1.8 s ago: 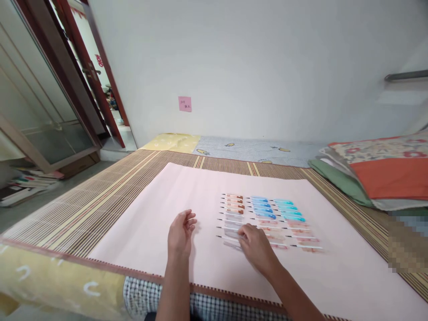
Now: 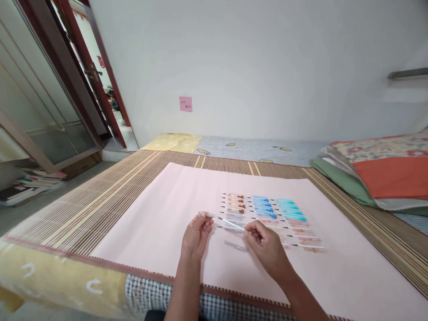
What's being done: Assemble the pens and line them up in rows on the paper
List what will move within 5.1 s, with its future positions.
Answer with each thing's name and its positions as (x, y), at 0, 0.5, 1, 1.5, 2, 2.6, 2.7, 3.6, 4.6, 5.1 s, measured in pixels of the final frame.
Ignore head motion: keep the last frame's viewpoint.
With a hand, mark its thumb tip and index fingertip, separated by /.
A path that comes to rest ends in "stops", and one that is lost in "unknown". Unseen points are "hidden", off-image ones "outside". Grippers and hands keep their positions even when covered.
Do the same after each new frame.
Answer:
translucent gray pen barrel: (235, 245) (235, 245) (235, 245) (235, 245) (235, 245) (235, 245) (235, 245) (242, 237) (251, 223) (243, 221)
clear pen tip section: (207, 215) (207, 215) (208, 215) (211, 215) (215, 218) (215, 216) (215, 216) (213, 212) (215, 214) (215, 216)
white pen refill: (232, 224) (233, 223) (233, 224) (234, 222) (229, 223) (227, 220) (227, 219) (226, 212) (228, 216) (229, 218)
left hand: (207, 211)/(206, 215) (206, 212)/(206, 215) (208, 211)/(207, 215) (212, 213)/(211, 213) (223, 219)/(221, 216) (222, 217)/(220, 217) (219, 216)/(218, 215) (214, 210)/(213, 212) (217, 210)/(216, 216) (222, 212)/(220, 218)
right hand: (247, 232)/(246, 236) (247, 232)/(246, 234) (248, 232)/(248, 235) (248, 228)/(248, 233) (242, 227)/(241, 232) (236, 223)/(233, 224) (239, 220)/(237, 213) (246, 240)/(248, 243) (253, 225)/(251, 223) (249, 225)/(245, 222)

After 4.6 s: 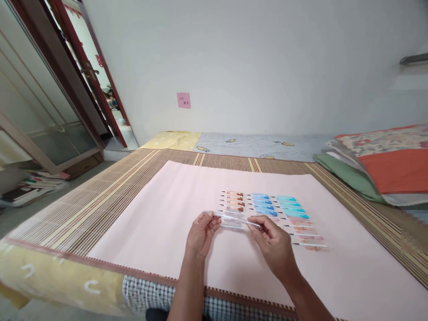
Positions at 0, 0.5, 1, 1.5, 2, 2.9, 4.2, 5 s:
translucent gray pen barrel: (248, 223) (240, 221) (240, 222) (237, 222) (235, 221) (235, 221) (229, 224) (227, 233)
left hand: (214, 210)/(213, 215) (218, 212)/(217, 218) (220, 216)/(220, 216) (214, 209)/(216, 211) (212, 209)/(216, 208) (218, 213)/(219, 207) (219, 213)/(218, 218) (217, 218)/(219, 218)
right hand: (251, 225)/(248, 223) (247, 224)/(243, 222) (245, 224)/(244, 224) (243, 224)/(241, 224) (243, 224)/(241, 223) (245, 222)/(242, 222) (239, 227)/(239, 240) (234, 234)/(230, 251)

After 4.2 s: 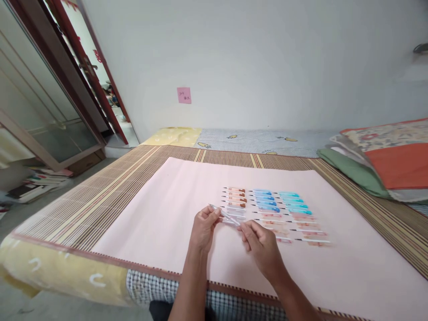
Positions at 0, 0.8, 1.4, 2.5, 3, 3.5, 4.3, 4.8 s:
translucent gray pen barrel: (231, 220) (229, 229) (228, 227) (192, 224) (194, 225) (191, 229) stops
clear pen tip section: (214, 209) (214, 209) (219, 206) (194, 216) stops
left hand: (221, 209)/(220, 214) (219, 214)/(221, 214) (227, 214)/(226, 219) (193, 228)/(189, 228) (194, 226)/(190, 226) (184, 223)/(181, 229) outside (179, 302)/(187, 305)
right hand: (241, 223)/(241, 236) (236, 230)/(232, 247) (233, 230)/(224, 242) (282, 279)/(276, 281) (286, 283)/(280, 286) (303, 308)/(298, 313) outside outside

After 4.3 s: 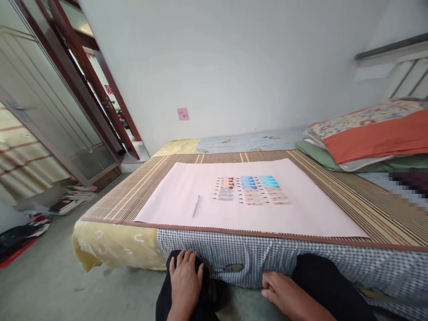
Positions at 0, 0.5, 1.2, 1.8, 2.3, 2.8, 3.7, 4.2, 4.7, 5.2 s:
clear pen tip section: (224, 195) (224, 195) (224, 195) (224, 195) (224, 195) (224, 195) (219, 193) (202, 190) (204, 192) (207, 192)
white pen refill: (223, 198) (223, 198) (223, 198) (223, 198) (223, 198) (223, 198) (224, 200) (224, 201) (223, 192) (223, 188)
left hand: (196, 263)/(197, 254) (190, 242)/(196, 249) (192, 204)/(190, 206) (198, 205)/(196, 207) (208, 197)/(208, 202) (210, 196)/(210, 201) (215, 191)/(214, 196) (201, 192)/(200, 192) (201, 193)/(201, 193) (204, 191)/(204, 194)
right hand: (267, 291)/(268, 294) (261, 282)/(260, 284) (231, 183)/(230, 185) (231, 199)/(230, 202) (228, 204)/(228, 205) (230, 200)/(227, 200) (223, 192)/(221, 192) (233, 201)/(232, 204) (230, 193)/(231, 194) (232, 190)/(232, 192)

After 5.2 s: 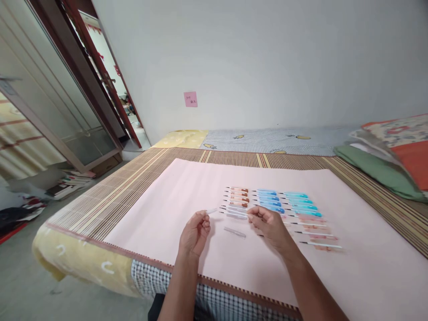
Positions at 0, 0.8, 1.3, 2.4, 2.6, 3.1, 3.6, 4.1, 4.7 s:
translucent gray pen barrel: (235, 232) (235, 232) (235, 232) (248, 206) (249, 207) (249, 209) (243, 210) (249, 208) (213, 229)
white pen refill: (235, 210) (232, 216) (228, 215) (221, 207) (224, 208) (226, 210) (226, 211) (226, 211) (220, 204)
left hand: (206, 211)/(204, 214) (212, 214)/(210, 215) (221, 216)/(217, 214) (209, 210)/(208, 213) (212, 211)/(210, 214) (214, 212)/(211, 215) (214, 212)/(212, 215) (214, 212)/(211, 215) (209, 207)/(212, 212)
right hand: (248, 216)/(248, 217) (246, 217)/(246, 218) (242, 212)/(237, 210) (255, 208)/(253, 208) (259, 206)/(257, 206) (258, 208)/(256, 208) (253, 211)/(251, 209) (258, 208)/(256, 207) (218, 228)/(218, 227)

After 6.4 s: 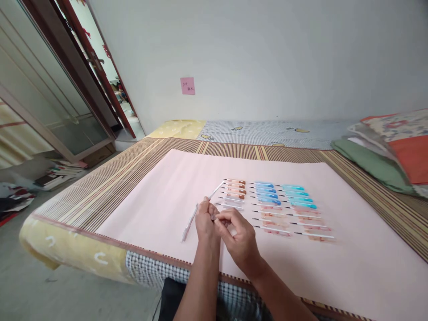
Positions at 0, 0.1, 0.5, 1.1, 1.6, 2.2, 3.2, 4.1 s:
translucent gray pen barrel: (217, 218) (221, 216) (221, 216) (218, 217) (231, 212) (246, 200) (239, 203) (236, 205)
white pen refill: hidden hidden (218, 192) (222, 190) (225, 189) (223, 195) (226, 200) hidden
right hand: (221, 221)/(216, 223) (225, 216)/(221, 217) (224, 217)/(219, 218) (219, 223)/(213, 216) (234, 211)/(232, 209) (246, 201)/(241, 197) (241, 205)/(236, 202) (239, 206)/(235, 203)

